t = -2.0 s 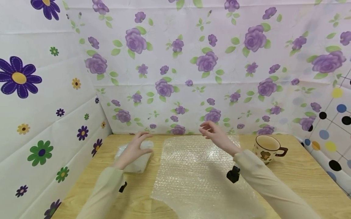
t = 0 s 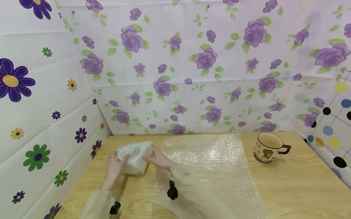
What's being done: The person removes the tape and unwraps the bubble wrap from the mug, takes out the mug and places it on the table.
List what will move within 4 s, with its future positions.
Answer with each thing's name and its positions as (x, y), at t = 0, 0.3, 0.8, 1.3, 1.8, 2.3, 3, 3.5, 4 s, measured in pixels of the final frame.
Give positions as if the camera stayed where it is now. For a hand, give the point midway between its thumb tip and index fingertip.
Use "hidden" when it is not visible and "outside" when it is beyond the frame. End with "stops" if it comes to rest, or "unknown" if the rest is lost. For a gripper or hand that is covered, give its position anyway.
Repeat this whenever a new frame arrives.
bubble-wrapped mug: (135, 158) (135, 158) (134, 158) (134, 158) (134, 159) (135, 159) (134, 154) (142, 150) (155, 148)
left hand: (122, 152) (122, 152) (122, 153) (122, 152) (122, 152) (122, 152) (122, 146) (131, 142) (143, 139)
right hand: (147, 148) (147, 149) (145, 149) (146, 149) (145, 149) (147, 149) (148, 145) (157, 141) (169, 140)

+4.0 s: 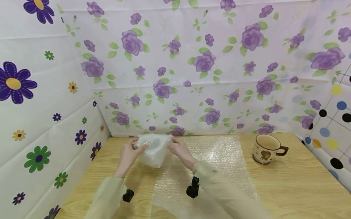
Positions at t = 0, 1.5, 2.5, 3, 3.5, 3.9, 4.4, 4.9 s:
bubble-wrapped mug: (154, 150) (188, 155) (198, 160) (200, 163) stops
left hand: (143, 140) (174, 144) (184, 152) (186, 156) (186, 156) (183, 152) (183, 146) (188, 142)
right hand: (168, 141) (202, 146) (213, 150) (214, 153) (215, 154) (216, 154) (218, 148) (211, 144)

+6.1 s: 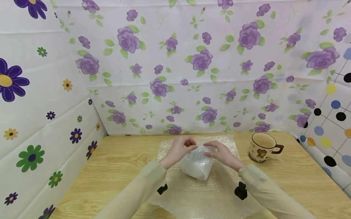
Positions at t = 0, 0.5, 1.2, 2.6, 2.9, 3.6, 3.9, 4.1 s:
left hand: (194, 146) (194, 154) (190, 162) (194, 180) stops

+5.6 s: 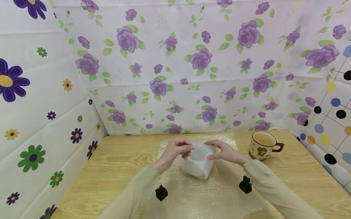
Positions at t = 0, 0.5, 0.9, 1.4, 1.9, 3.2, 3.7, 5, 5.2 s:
left hand: (191, 147) (187, 144) (182, 144) (175, 147) (170, 149) (185, 152) (187, 152) stops
right hand: (203, 148) (204, 148) (204, 149) (204, 149) (204, 149) (203, 146) (204, 144) (218, 133) (219, 135)

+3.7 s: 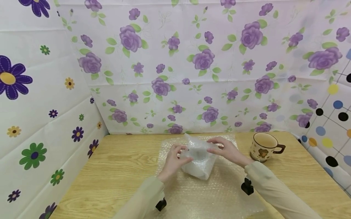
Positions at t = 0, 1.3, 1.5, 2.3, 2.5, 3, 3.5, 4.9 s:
right hand: (205, 144) (219, 134) (220, 136) (218, 141) (219, 140) (210, 141) (205, 151) (202, 153)

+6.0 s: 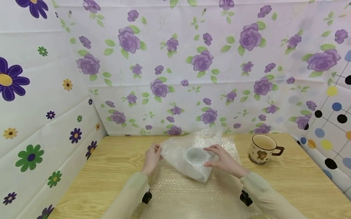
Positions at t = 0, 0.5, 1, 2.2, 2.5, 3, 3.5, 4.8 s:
left hand: (160, 146) (157, 150) (154, 155) (161, 145) (167, 144) (182, 149) (188, 154) (187, 155)

